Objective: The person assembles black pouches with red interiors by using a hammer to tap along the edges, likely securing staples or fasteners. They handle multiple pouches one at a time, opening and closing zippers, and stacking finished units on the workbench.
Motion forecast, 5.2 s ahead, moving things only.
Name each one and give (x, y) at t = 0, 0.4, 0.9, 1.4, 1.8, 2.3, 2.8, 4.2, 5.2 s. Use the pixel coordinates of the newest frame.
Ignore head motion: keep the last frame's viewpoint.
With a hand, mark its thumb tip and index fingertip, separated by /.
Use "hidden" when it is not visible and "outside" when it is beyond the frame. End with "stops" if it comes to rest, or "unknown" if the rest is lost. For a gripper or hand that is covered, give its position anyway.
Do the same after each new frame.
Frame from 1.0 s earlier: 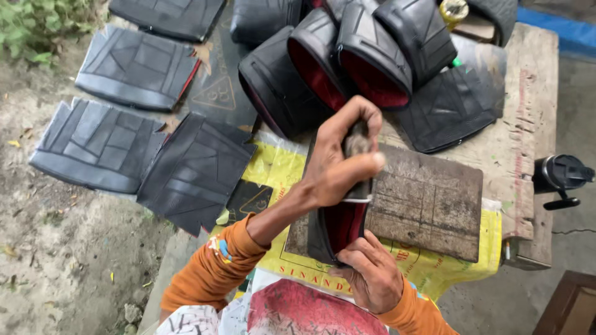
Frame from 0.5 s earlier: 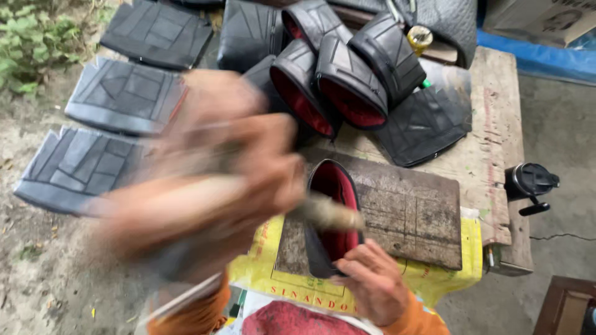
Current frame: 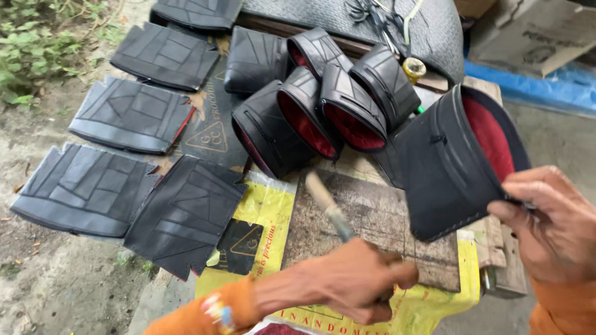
hammer: (337, 221) (338, 209) (356, 216) hidden hidden hidden hidden hidden hidden
black zippered pouch with red lining: (458, 163) (438, 179) (411, 172) (325, 190) (325, 195) (321, 194) (265, 172) (223, 167) outside
black zippered pouch with red lining: (353, 109) (353, 109) (353, 109) (353, 109) (353, 109) (353, 109) (428, 108) (322, 130) outside
black zippered pouch with red lining: (304, 112) (304, 112) (304, 112) (304, 112) (304, 112) (304, 112) (304, 112) (280, 142) hidden
left hand: (373, 304)/(390, 282) (350, 284)/(365, 282) (358, 295)/(376, 263) (314, 194)/(300, 179) (317, 204)/(308, 190) (306, 200)/(305, 187) (233, 178)/(243, 156) (204, 161)/(204, 147) (255, 8)/outside
right hand: (488, 207)/(503, 195) (486, 187)/(495, 176) (480, 192)/(485, 185) (373, 196)/(386, 176) (371, 239)/(390, 220) (382, 160)/(380, 142) (463, 125)/(508, 84) (341, 137)/(343, 117) (402, 27)/outside

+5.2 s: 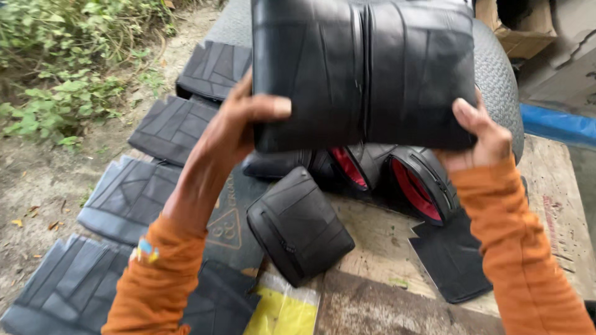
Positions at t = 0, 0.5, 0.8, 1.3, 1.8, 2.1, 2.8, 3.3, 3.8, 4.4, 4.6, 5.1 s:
black zippered pouch with red lining: (307, 74) (318, 45) (315, 52) (312, 43) stops
black zippered pouch with red lining: (419, 74) (384, 50) (376, 59) stops
black patchwork pouch with red lining: (361, 166) (361, 166) (361, 166) (359, 145) (348, 109) (311, 119) (280, 259) (274, 293) outside outside outside outside
black zippered pouch with red lining: (424, 183) (424, 183) (424, 183) (424, 183) (432, 179) (427, 178) (392, 271) outside outside outside outside outside
left hand: (280, 110)/(283, 66) (310, 21)/(301, 20) (313, 52)/(294, 35) (360, 131)/(335, 114) (310, 98)/(290, 62) (230, 156)/(241, 147) (216, 296)/(239, 259) (245, 320)/(247, 276) outside/(277, 299) outside/(287, 286) outside/(312, 301) outside/(281, 331)
right hand: (458, 114)/(455, 73) (402, 66)/(415, 43) (416, 88)/(415, 79) (458, 173)/(467, 141) (450, 182)/(474, 158) (447, 184)/(470, 169) (417, 271)/(411, 258) (475, 325)/(473, 292) outside/(457, 304) outside/(457, 300) outside/(437, 321) outside/(436, 301)

